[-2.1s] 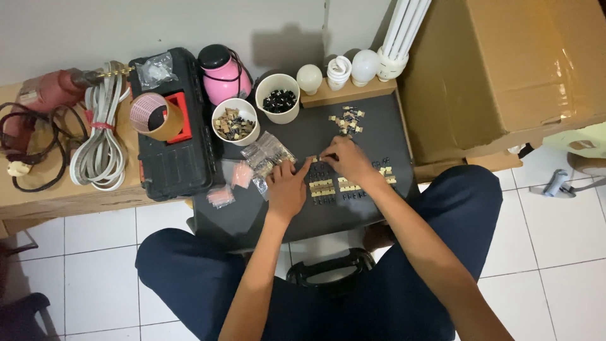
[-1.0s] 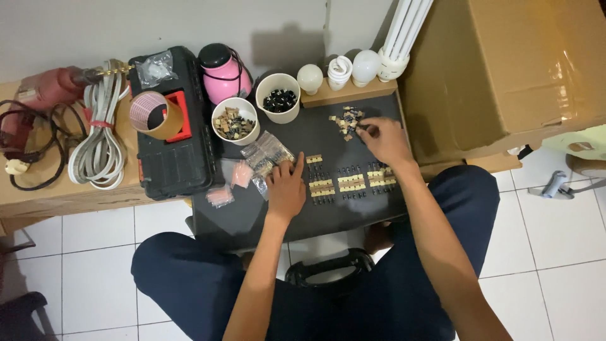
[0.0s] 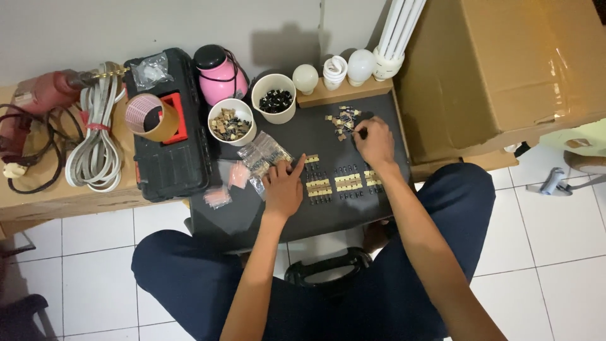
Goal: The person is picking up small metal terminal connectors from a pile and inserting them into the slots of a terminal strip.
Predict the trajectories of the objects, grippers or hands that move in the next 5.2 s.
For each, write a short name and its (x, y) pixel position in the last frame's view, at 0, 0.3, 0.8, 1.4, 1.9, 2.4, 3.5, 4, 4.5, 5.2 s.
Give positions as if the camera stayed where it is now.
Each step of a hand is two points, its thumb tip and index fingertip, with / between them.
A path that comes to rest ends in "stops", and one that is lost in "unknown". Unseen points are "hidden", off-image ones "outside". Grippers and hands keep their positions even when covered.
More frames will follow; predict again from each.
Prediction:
small metal terminal connector: (354, 134) (340, 137) (323, 148) (328, 149) (339, 144) (332, 152) (322, 156) stops
right hand: (357, 134)/(357, 130) (345, 137)/(345, 135) (330, 147)/(330, 144) (327, 154)/(324, 143) (343, 150)/(336, 139) (334, 151)/(330, 149) (324, 154)/(323, 154) (326, 156)/(323, 154) (361, 137)/(358, 128) (345, 137)/(355, 131)

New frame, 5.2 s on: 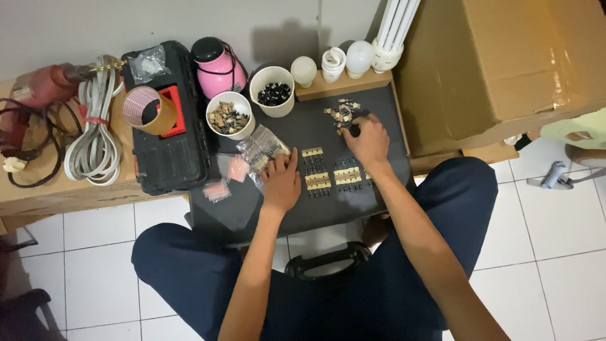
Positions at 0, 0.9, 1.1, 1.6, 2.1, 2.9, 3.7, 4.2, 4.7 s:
small metal terminal connector: (345, 128) (334, 142) (334, 144) (327, 149) stops
small metal terminal connector: hidden hidden hidden hidden hidden hidden (344, 120) (333, 128) (322, 138)
right hand: (345, 130)/(354, 124) (347, 144)/(340, 136) (339, 146)/(335, 140) (331, 151)/(327, 147) (328, 150)/(324, 148) (356, 128)/(353, 120) (350, 121)/(347, 116) (335, 132)/(331, 120) (325, 132)/(318, 127)

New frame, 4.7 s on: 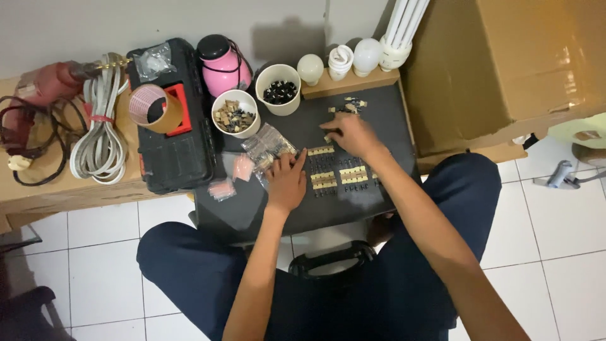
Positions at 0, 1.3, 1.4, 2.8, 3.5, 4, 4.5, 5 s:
small metal terminal connector: (328, 138) (308, 144) stops
small metal terminal connector: hidden (334, 112) (333, 111) (317, 138) (314, 144) stops
right hand: (331, 132)/(324, 128) (331, 124)/(329, 114) (342, 118)/(338, 110) (319, 129)/(315, 117) (315, 138)/(313, 131) (314, 139)/(312, 132) (317, 132)/(313, 124) (370, 119)/(366, 109)

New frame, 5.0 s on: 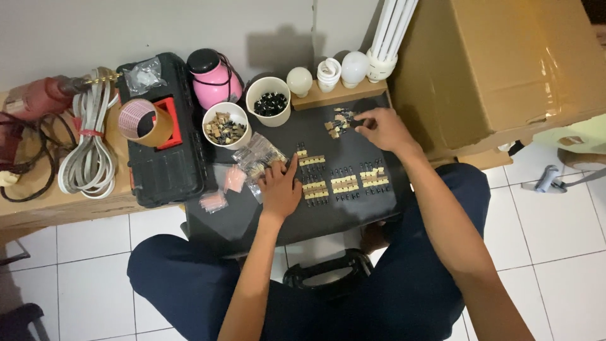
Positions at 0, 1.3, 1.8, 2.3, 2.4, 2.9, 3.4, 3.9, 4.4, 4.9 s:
small metal terminal connector: hidden (334, 132) (312, 148) (310, 151) stops
right hand: (358, 128)/(354, 118) (340, 128)/(340, 125) (312, 147)/(310, 135) (312, 149)/(307, 138) (311, 148)/(307, 138) (309, 150)/(304, 139) (305, 151)/(301, 142) (309, 145)/(303, 134) (305, 149)/(301, 140) (332, 133)/(329, 121)

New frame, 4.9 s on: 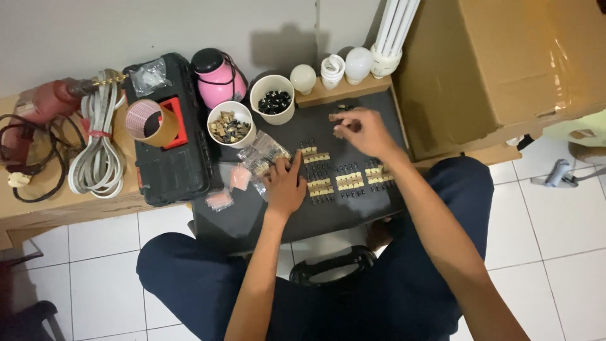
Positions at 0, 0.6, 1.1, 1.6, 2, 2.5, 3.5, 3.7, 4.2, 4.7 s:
small metal terminal connector: (337, 123) (336, 135) (330, 141) (326, 142) (320, 147) stops
right hand: (336, 129)/(333, 118) (342, 143)/(338, 138) (333, 142)/(327, 141) (328, 135)/(322, 125) (322, 141)/(320, 132) (321, 144)/(317, 136) (314, 142)/(311, 136) (314, 144)/(311, 137) (326, 140)/(320, 132) (332, 134)/(328, 124)

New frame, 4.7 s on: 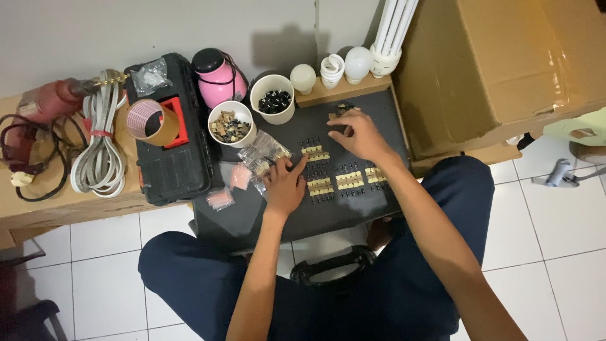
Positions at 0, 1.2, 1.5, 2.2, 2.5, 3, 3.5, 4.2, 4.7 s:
left hand: (299, 176)/(306, 158) (301, 178)/(294, 151) (301, 178)/(294, 152) (301, 178)/(295, 151) (301, 177)/(294, 151) (302, 177)/(295, 152) (300, 176)/(301, 152) stops
right hand: (332, 133)/(328, 124) (329, 141)/(324, 133) (328, 144)/(323, 135) (326, 144)/(322, 135) (327, 143)/(322, 133) (329, 153)/(324, 135) (324, 149)/(323, 135) (327, 149)/(323, 130) (332, 148)/(324, 133)

